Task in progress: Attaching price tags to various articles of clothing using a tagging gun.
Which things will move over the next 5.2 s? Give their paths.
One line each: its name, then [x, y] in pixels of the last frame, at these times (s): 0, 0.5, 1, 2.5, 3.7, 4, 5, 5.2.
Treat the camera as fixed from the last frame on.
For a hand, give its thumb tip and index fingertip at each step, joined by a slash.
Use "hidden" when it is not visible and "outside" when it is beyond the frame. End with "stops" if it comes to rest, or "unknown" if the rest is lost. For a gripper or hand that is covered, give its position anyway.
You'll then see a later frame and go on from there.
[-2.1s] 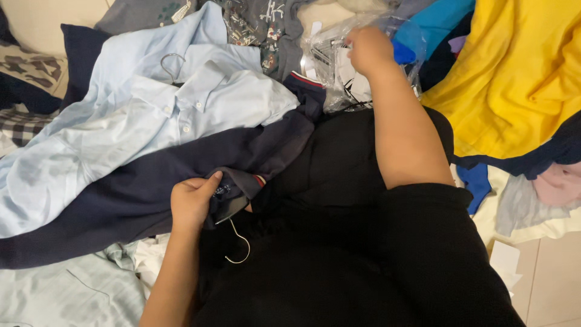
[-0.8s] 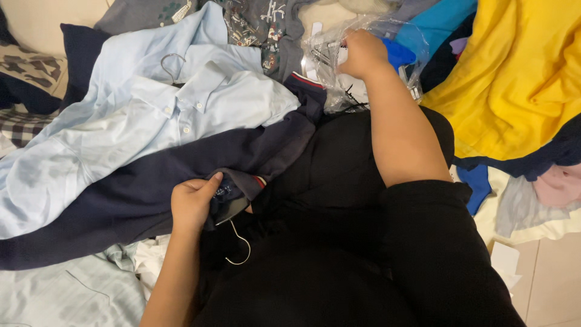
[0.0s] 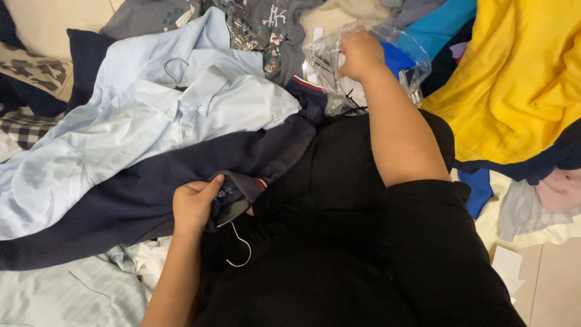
navy polo shirt on a hanger: [159, 193] [157, 193] [154, 194] [150, 200] [107, 227] [103, 228] [116, 222] [116, 220]
blue tagging gun: [398, 59] [398, 59] [398, 59] [398, 59] [378, 71] [335, 164] [253, 217] [245, 211]
black-and-white striped price tag: hidden [341, 53] [355, 47] [377, 65] [388, 72] [370, 164] [230, 222] [217, 227]
clear plastic bag of tags: [352, 70] [351, 69] [351, 70] [345, 80] stops
left hand: [223, 182]/[202, 207] [223, 182]/[201, 208] [223, 182]/[200, 208] [222, 184]/[203, 210] [210, 200]/[213, 203] [212, 195]/[215, 212] [211, 226]/[213, 213] [210, 227]/[212, 216]
right hand: [337, 84]/[347, 59] [336, 87]/[345, 53] [348, 66]/[354, 58] [389, 72]/[389, 73] [376, 78]/[402, 75] [364, 173]/[369, 163] [235, 213]/[240, 223] [269, 204]/[274, 202]

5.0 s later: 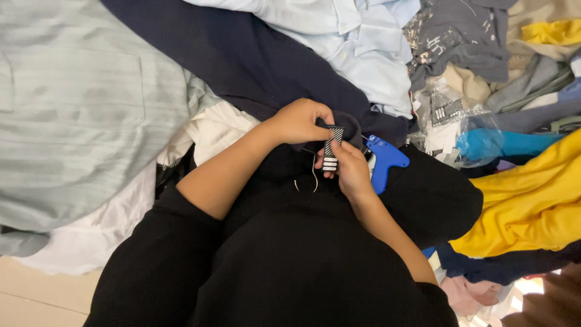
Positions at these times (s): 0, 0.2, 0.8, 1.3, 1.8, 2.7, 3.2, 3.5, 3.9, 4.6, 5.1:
navy polo shirt on a hanger: [250, 62] [250, 60] [252, 65] [253, 60] [253, 59] [258, 61] [255, 61] [250, 61] [250, 60] [249, 60] [269, 67]
blue tagging gun: [383, 159] [380, 151] [382, 163] [373, 157] [369, 156] [362, 153] [361, 154] [361, 154] [363, 151] [361, 151] [424, 173]
black-and-white striped price tag: [332, 149] [332, 144] [332, 145] [333, 144] [335, 145] [335, 143] [336, 141] [334, 143] [334, 147] [335, 144] [344, 148]
left hand: [333, 139]/[335, 131] [330, 139]/[332, 132] [330, 135]/[335, 128] [330, 137]/[337, 130] [332, 139]/[333, 133] [338, 144]/[339, 138] [331, 134]/[335, 126] [333, 135]/[337, 129] [335, 138]/[339, 133] [336, 135]/[339, 129] [334, 126]/[336, 124]
right hand: [334, 145]/[322, 156] [375, 160]/[379, 162] [368, 179]/[387, 177] [363, 178]/[382, 164] [357, 176]/[377, 161] [350, 174]/[366, 160] [350, 170]/[356, 153] [349, 169]/[353, 152] [350, 169]/[347, 156] [352, 165]/[347, 156] [404, 187]/[403, 174]

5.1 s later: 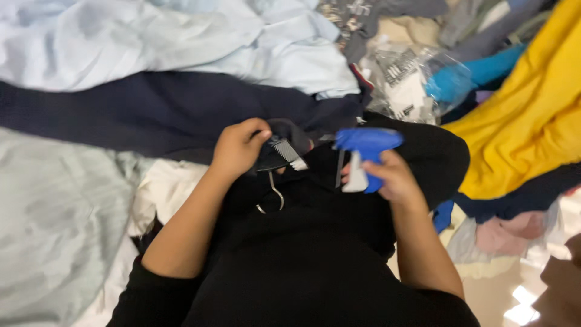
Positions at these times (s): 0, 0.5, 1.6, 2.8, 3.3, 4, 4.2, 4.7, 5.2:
navy polo shirt on a hanger: [177, 114] [200, 117] [196, 125] [486, 90] outside outside outside outside outside
light blue shirt on a hanger: [177, 38] [177, 38] [177, 38] [177, 38] [177, 38] [177, 38] [177, 38] [177, 38] [266, 32]
blue tagging gun: [366, 152] [415, 82] [428, 81] stops
black-and-white striped price tag: [289, 154] [300, 154] hidden outside hidden hidden hidden hidden outside
left hand: [269, 138]/[271, 134] [275, 144]/[268, 143] [232, 181]/[232, 180] [301, 130]/[293, 107] outside [12, 215]/outside [25, 200]/outside [196, 109]/[158, 77] [258, 98]/[246, 87]
right hand: [360, 170]/[358, 155] [424, 90]/[423, 93] [329, 140]/[325, 129] outside outside/[503, 141] [114, 37]/[111, 23] [211, 35]/[208, 21] [329, 86]/[340, 75] [312, 80]/[322, 80]

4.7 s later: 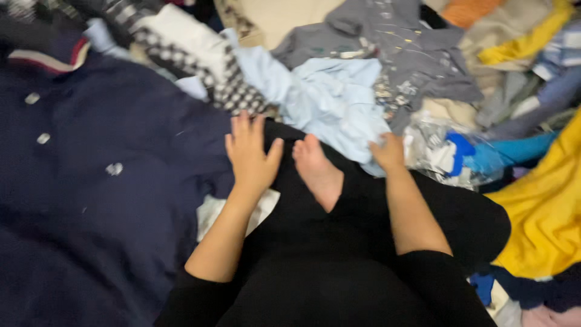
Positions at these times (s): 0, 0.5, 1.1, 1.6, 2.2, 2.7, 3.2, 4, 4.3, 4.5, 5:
light blue shirt on a hanger: [327, 100] [340, 104] [401, 138] [363, 156] [347, 152] [345, 145] [338, 146] [335, 146] [330, 144] [338, 142] [346, 143]
left hand: [281, 147]/[262, 122] [321, 148]/[313, 138] [334, 201]/[325, 188] [334, 250]/[340, 222] [327, 187]/[325, 192] [305, 193]/[303, 184] [305, 187]/[315, 190] [302, 180]/[314, 181] [300, 180]/[308, 180] [310, 179]/[316, 177] [314, 183]/[328, 168]
right hand: [373, 149]/[383, 141] [361, 142]/[368, 143] [422, 191]/[425, 183] [392, 210]/[390, 205] [361, 224]/[371, 195] [367, 189]/[370, 176] [372, 188]/[371, 179] [367, 184]/[368, 180] [359, 188]/[360, 183] [354, 187]/[354, 178] [468, 162]/[470, 155]

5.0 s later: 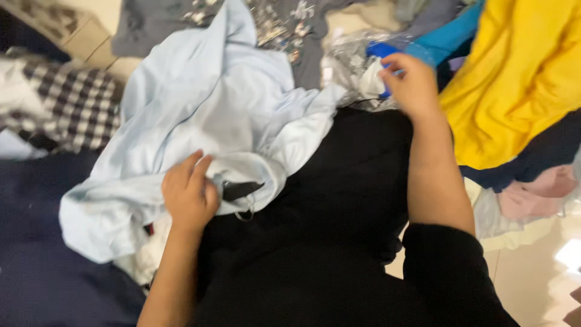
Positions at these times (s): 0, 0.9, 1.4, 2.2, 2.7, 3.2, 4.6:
light blue shirt on a hanger: [200, 136] [223, 116] [222, 118] [221, 119] [216, 125] [213, 128] [169, 152]
blue tagging gun: [379, 62] [379, 62] [379, 62] [379, 62] [379, 62] [379, 62] [408, 96]
black-and-white striped price tag: hidden hidden [360, 62] [381, 68] [396, 72] [388, 89] [419, 124]
left hand: [205, 187]/[211, 164] [215, 176]/[213, 154] [214, 177]/[213, 156] [215, 177]/[214, 156] [213, 182]/[212, 160] [215, 182]/[213, 160] [206, 193]/[196, 172]
right hand: [383, 78]/[383, 68] [366, 72]/[354, 63] [357, 79]/[368, 79] [361, 81]/[358, 83] [415, 63]/[418, 63] [399, 95]/[406, 92] [423, 127]/[410, 111]

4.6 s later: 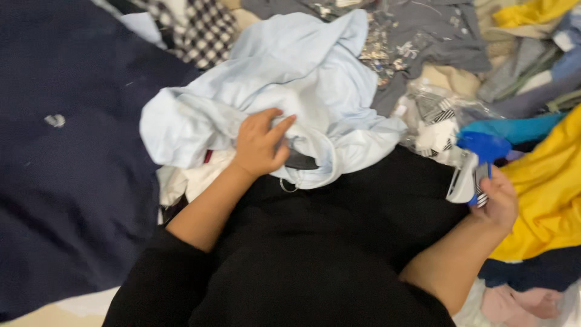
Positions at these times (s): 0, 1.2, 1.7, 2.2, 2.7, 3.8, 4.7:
light blue shirt on a hanger: [281, 95] [275, 99] [281, 97] [276, 102] [271, 104] [278, 105] [272, 111]
blue tagging gun: [477, 159] [372, 168] [367, 169] [362, 175] [355, 195] [371, 178] [375, 198]
black-and-white striped price tag: [481, 184] [322, 162] [323, 167] [318, 182] [317, 193] [326, 176] [333, 212]
left hand: [286, 147]/[295, 123] [311, 148]/[315, 149] [316, 158]/[320, 157] [318, 179]/[317, 170] [318, 183]/[319, 188] [297, 161]/[305, 153] [315, 181]/[319, 178]
right hand: [486, 187]/[476, 171] [356, 187]/[373, 205] [355, 184]/[373, 202] [343, 190]/[361, 207] [336, 221]/[318, 174] [374, 190]/[339, 162] [386, 209]/[331, 182]

